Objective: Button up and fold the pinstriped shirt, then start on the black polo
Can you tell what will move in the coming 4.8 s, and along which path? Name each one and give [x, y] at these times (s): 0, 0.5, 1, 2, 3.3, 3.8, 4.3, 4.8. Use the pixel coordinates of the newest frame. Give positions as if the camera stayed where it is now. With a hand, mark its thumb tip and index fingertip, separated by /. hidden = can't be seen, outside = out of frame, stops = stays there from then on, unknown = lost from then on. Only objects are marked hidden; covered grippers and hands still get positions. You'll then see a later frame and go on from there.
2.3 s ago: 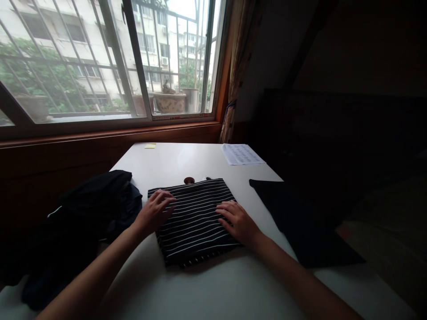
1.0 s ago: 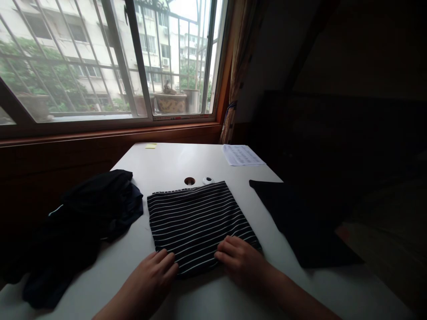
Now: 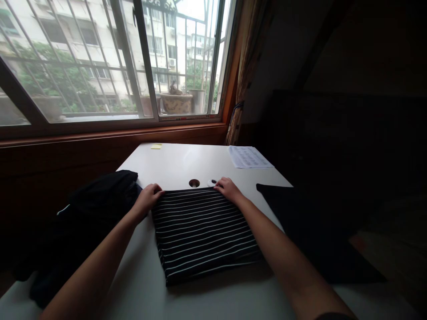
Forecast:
black pinstriped shirt: [202, 231] [200, 230] [202, 223] [202, 236] [196, 250] [196, 254] stops
left hand: [164, 191]/[162, 193] [160, 190]/[162, 190] [206, 249]/[207, 225] [218, 206]/[221, 193] [164, 238]/[161, 219] [182, 231]/[193, 218] [193, 202]/[192, 191] [179, 210]/[176, 196]
right hand: [215, 187]/[216, 188] [221, 187]/[216, 187] [210, 241]/[205, 219] [231, 260]/[224, 233] [254, 218]/[244, 207] [208, 239]/[207, 216] [229, 247]/[231, 223] [237, 241]/[239, 219]

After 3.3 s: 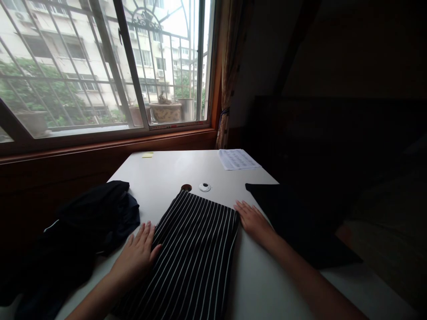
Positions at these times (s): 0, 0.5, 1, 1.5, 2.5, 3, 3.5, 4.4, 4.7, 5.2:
black pinstriped shirt: [190, 253] [189, 256] [189, 256] [189, 256] [209, 256] [228, 254] [280, 251] [297, 217] [301, 218] [305, 229]
left hand: [158, 245]/[155, 226] [175, 236]/[186, 221] [185, 206]/[185, 195] [172, 216]/[169, 202] [176, 292]/[178, 250] [192, 244]/[180, 223] [245, 251]/[226, 209] unknown
right hand: [244, 216]/[234, 207] [200, 241]/[199, 218] [222, 247]/[222, 223] [229, 240]/[230, 219] [235, 252]/[230, 231] [260, 246]/[251, 220] [298, 228]/[286, 200] [324, 198]/[322, 190] [333, 211]/[334, 206] [351, 230]/[345, 220]

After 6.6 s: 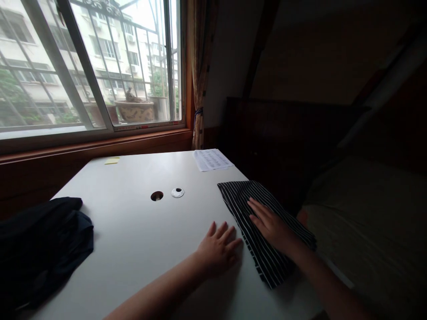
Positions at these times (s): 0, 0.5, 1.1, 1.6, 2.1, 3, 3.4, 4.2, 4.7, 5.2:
left hand: [239, 260]/[244, 240] [191, 283]/[204, 261] [189, 281]/[202, 262] [188, 280]/[202, 263] stops
right hand: [251, 217]/[246, 203] [214, 198]/[216, 189] [208, 209]/[209, 197] [231, 245]/[234, 223] [226, 268]/[222, 242] [271, 258]/[262, 258] [259, 264]/[252, 265] [295, 247]/[302, 239] [221, 196]/[225, 186] [208, 203]/[210, 192]

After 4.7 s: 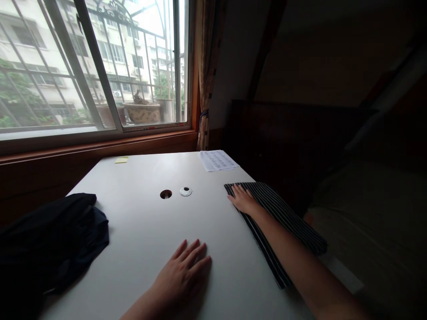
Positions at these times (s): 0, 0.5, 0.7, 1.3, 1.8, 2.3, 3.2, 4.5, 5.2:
black polo shirt: [41, 238] [41, 238] [41, 238] [41, 238] [41, 238] [41, 238] [41, 238] [5, 277] [108, 274]
left hand: [199, 277]/[212, 260] [199, 277]/[211, 260] [199, 277]/[211, 260] [199, 278]/[211, 260] [199, 277]/[211, 260] [198, 278]/[212, 259] [201, 281]/[211, 259] [22, 230]/[22, 223] outside/[218, 295]
right hand: [229, 195]/[233, 186] [216, 202]/[218, 191] [213, 206]/[215, 195] [227, 208]/[230, 197] [231, 208]/[228, 196] [251, 192]/[257, 188] [232, 191]/[237, 184] [219, 227]/[216, 215] [219, 227]/[215, 215]

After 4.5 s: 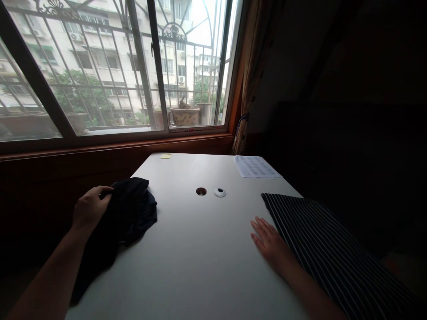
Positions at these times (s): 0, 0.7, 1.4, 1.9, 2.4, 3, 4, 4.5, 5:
black polo shirt: [105, 222] [166, 240] [175, 245] [223, 254] [242, 242] [201, 257] [185, 249] [191, 257] [218, 292]
left hand: [113, 195]/[112, 190] [238, 316]/[255, 297] [136, 238]/[150, 220] [164, 214]/[173, 204] [215, 171]/[211, 155] [228, 215]/[226, 203] [165, 202]/[167, 195] [172, 252]/[172, 225] [141, 240]/[150, 215]
right hand: [253, 235]/[250, 223] [254, 235]/[250, 223] [237, 258]/[229, 258] [321, 220]/[318, 217] [357, 221]/[342, 198] [249, 207]/[236, 197] [258, 256]/[242, 225] [239, 243]/[233, 238] [417, 226]/[354, 219]

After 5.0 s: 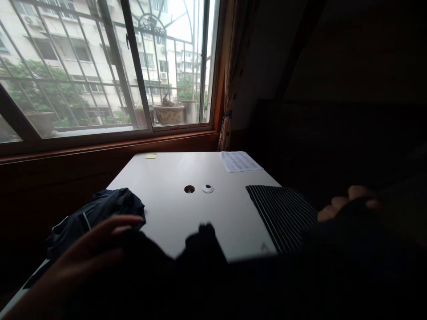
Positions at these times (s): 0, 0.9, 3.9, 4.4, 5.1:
black polo shirt: [207, 284] [186, 228] [194, 263] [196, 260] [198, 260]
left hand: [124, 246]/[135, 218] [152, 276]/[157, 249] [158, 306]/[169, 306] [153, 214]/[158, 204] [131, 213]/[141, 206]
right hand: [363, 202]/[319, 201] [210, 298]/[197, 269] [246, 258]/[239, 258] [255, 218]/[252, 215] [260, 211]/[254, 207]

